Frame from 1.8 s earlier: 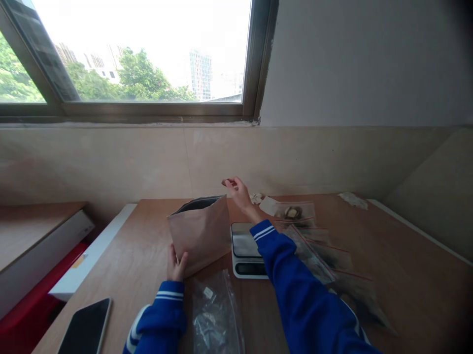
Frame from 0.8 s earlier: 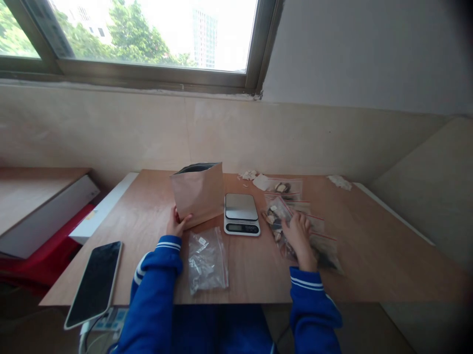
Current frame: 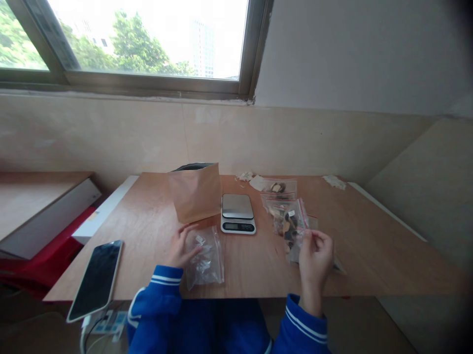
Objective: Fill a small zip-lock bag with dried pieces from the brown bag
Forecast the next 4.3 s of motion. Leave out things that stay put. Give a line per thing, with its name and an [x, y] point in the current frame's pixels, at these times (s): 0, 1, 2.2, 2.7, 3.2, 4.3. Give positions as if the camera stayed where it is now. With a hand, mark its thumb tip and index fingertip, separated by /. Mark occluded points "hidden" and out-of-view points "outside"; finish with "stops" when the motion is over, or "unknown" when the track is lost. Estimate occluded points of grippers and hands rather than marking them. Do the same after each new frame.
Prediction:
clear zip-lock bag of dried pieces: [290, 228] [213, 230] [209, 231] [230, 234] [204, 227] [202, 229]
left hand: [198, 246]/[195, 226] [219, 231]/[222, 236] [220, 234]/[220, 245] [206, 233]/[202, 249] [194, 220]/[206, 214] [191, 221]/[197, 216]
right hand: [306, 230]/[310, 234] [223, 237]/[220, 241] [224, 234]/[221, 238] [254, 224]/[254, 228] [226, 213]/[223, 215] [194, 230]/[192, 221]

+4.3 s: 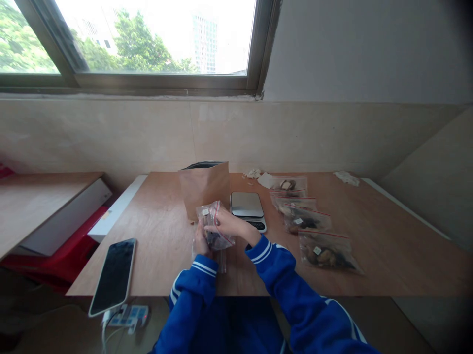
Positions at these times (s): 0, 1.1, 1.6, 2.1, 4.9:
dried brown herb piece: hidden [220, 213] [222, 189] [204, 158] hidden
right hand: [205, 229]/[203, 219] [212, 220]/[211, 219] [212, 192]/[211, 192] [199, 161]/[198, 162] [210, 230]/[204, 229]

